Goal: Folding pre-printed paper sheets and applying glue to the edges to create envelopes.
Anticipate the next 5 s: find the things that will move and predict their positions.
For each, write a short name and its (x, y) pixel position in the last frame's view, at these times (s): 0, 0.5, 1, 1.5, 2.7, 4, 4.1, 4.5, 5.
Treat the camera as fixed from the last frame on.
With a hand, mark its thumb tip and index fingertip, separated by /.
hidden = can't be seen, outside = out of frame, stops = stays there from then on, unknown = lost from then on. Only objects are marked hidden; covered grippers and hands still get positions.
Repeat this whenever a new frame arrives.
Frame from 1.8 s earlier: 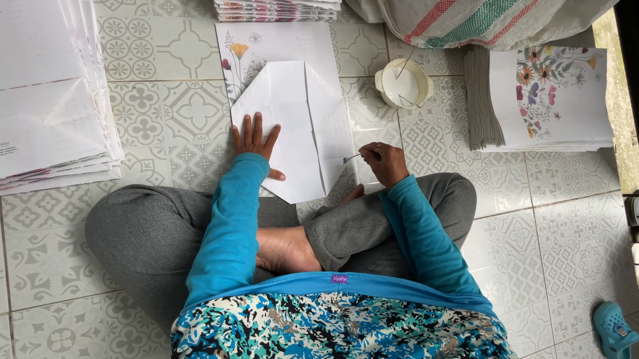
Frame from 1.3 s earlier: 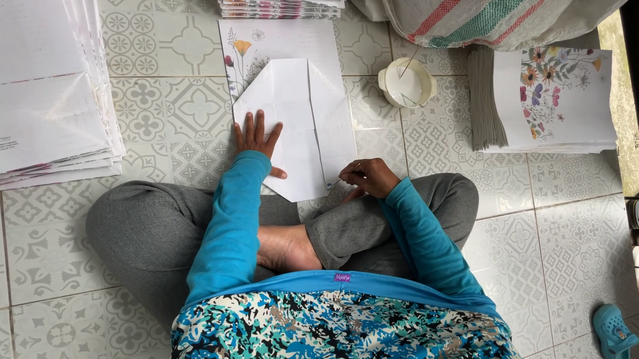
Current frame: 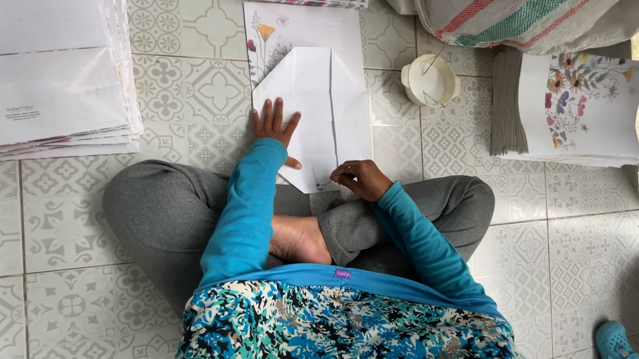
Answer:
thin glue applicator stick: (335, 178) (328, 180) (348, 180) (297, 169) (295, 172) (323, 195) (318, 190) (320, 195) (318, 185)
left hand: (300, 167)/(297, 113) (301, 168)/(298, 113) (300, 165)/(298, 113) (283, 157)/(296, 115) (268, 136)/(296, 118) stops
right hand: (335, 176)/(333, 177) (321, 179)/(320, 180) (344, 177)/(344, 179) (303, 170)/(295, 169) (297, 176)/(290, 175) (331, 200)/(322, 200) (324, 194)/(317, 194) (330, 200)/(323, 201) (326, 186)/(322, 184)

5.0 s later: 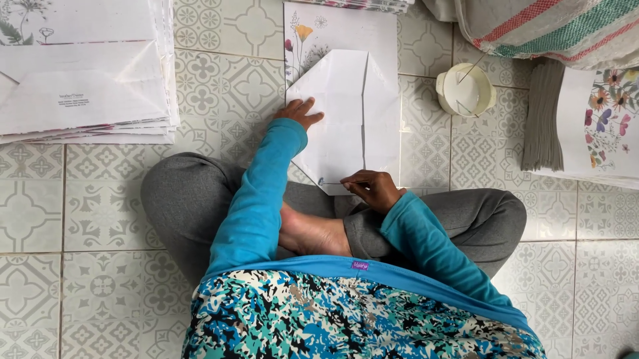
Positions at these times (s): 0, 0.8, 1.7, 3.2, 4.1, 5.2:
white floral-print paper bag: (341, 100) (339, 101) (342, 105) (344, 88) (339, 84) (392, 37)
thin glue applicator stick: (340, 183) (470, 116) (476, 121) stops
left hand: (291, 131)/(320, 115) (301, 113)/(296, 73) (321, 132)/(319, 113) (312, 162)/(325, 131) (328, 158)/(342, 107) (310, 83)/(289, 42)
right hand: (348, 185)/(344, 183) (478, 124)/(490, 110) (369, 131)/(367, 113) (341, 137)/(346, 110) (368, 115)/(382, 90) (451, 99)/(471, 82)

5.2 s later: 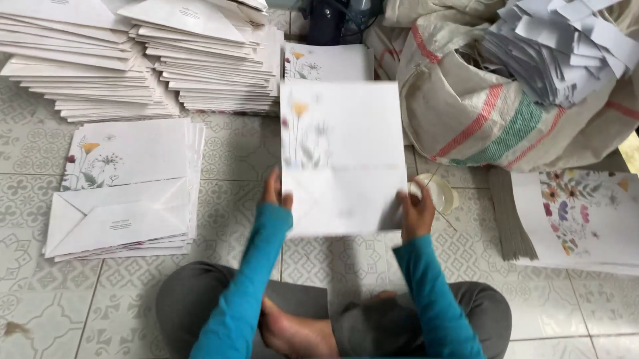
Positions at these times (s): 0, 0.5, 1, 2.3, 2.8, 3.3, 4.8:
white floral-print paper bag: (343, 160) (324, 45) (317, 58) (324, 94) stops
white floral-print paper bag: (125, 184) (125, 184) (125, 184) (166, 185) (260, 159) (326, 200) (311, 222)
thin glue applicator stick: (445, 219) (445, 219) (445, 219) (445, 219) (445, 219) (445, 219) (431, 205)
left hand: (290, 195)/(273, 170) (289, 94)/(280, 83) (290, 111)/(281, 95) (124, 241)/(108, 251) (152, 228)/(132, 227) (301, 239)/(295, 241) (313, 270)/(326, 218)
right hand: (399, 195)/(412, 182) (361, 82)/(360, 68) (351, 110)/(351, 68) (168, 220)/(179, 213) (297, 204)/(303, 203) (371, 238)/(375, 231) (431, 204)/(432, 199)

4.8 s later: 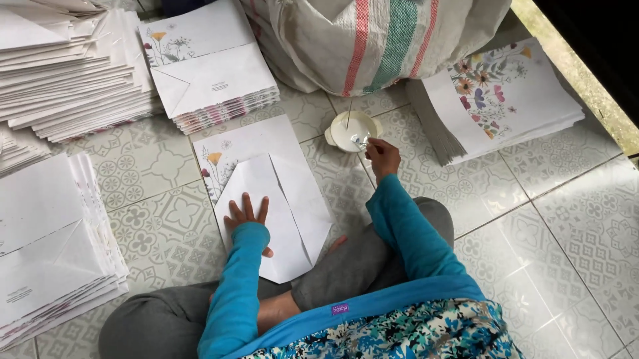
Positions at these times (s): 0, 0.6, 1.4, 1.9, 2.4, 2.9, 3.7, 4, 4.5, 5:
thin glue applicator stick: (369, 147) (363, 158) (366, 153) (365, 151) (322, 163) (216, 193) (209, 208) (218, 187) (266, 150) (275, 150)
left hand: (268, 257)/(264, 198) (265, 257)/(263, 195) (262, 256)/(262, 195) (255, 245)/(263, 193) (257, 234)/(260, 197) (259, 232)/(258, 199) (267, 226)/(266, 199) (259, 232)/(260, 199) stops
right hand: (369, 145)/(369, 139) (361, 152)/(357, 145) (367, 156)/(364, 149) (370, 155)/(368, 149) (325, 161)/(324, 153) (235, 186)/(233, 182) (228, 203)/(220, 204) (238, 182)/(232, 179) (286, 143)/(285, 142) (283, 147)/(281, 145)

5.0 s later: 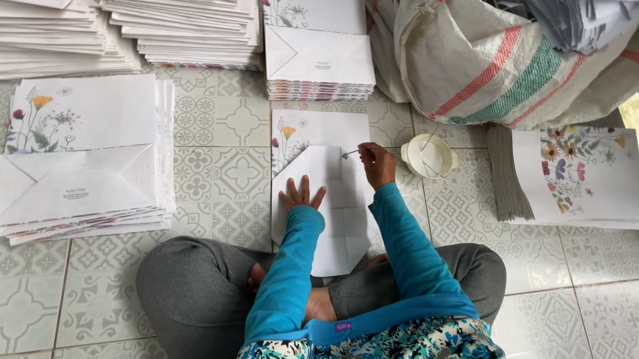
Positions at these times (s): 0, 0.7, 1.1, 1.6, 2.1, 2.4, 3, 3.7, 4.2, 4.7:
thin glue applicator stick: (360, 151) (380, 165) (367, 150) (428, 169) (358, 207) (358, 201) (380, 190) (372, 236) (371, 242) (372, 242)
left hand: (304, 223)/(323, 188) (305, 222)/(324, 187) (304, 220)/(322, 186) (317, 220)/(320, 187) (357, 171)/(351, 156) (374, 182)/(370, 169) (347, 246)/(341, 216) (344, 243)/(344, 209) (345, 242)/(344, 209) unknown
right hand: (362, 149)/(360, 147) (379, 162)/(377, 163) (366, 149)/(364, 148) (425, 163)/(421, 161) (368, 196)/(365, 200) (368, 194)/(365, 198) (396, 188)/(393, 189) (380, 233)/(377, 231) (378, 242)/(373, 239) (380, 240)/(376, 236)

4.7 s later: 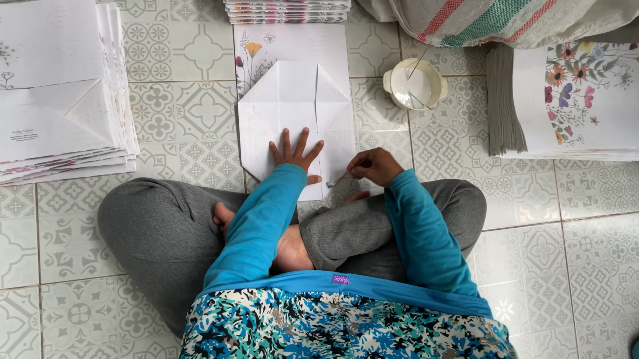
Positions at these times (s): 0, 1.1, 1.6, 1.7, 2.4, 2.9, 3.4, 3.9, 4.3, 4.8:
thin glue applicator stick: (345, 175) (356, 160) (307, 175) (302, 180) (302, 188) (319, 187) (333, 185) (336, 184) (298, 171) (288, 177)
right hand: (353, 172)/(349, 169) (365, 159)/(360, 156) (315, 176)/(312, 171) (308, 181)/(306, 177) (316, 182)/(312, 182) (333, 182)/(327, 183) (346, 180)/(342, 181) (350, 179)/(347, 181) (313, 170)/(308, 168) (302, 174)/(298, 175)

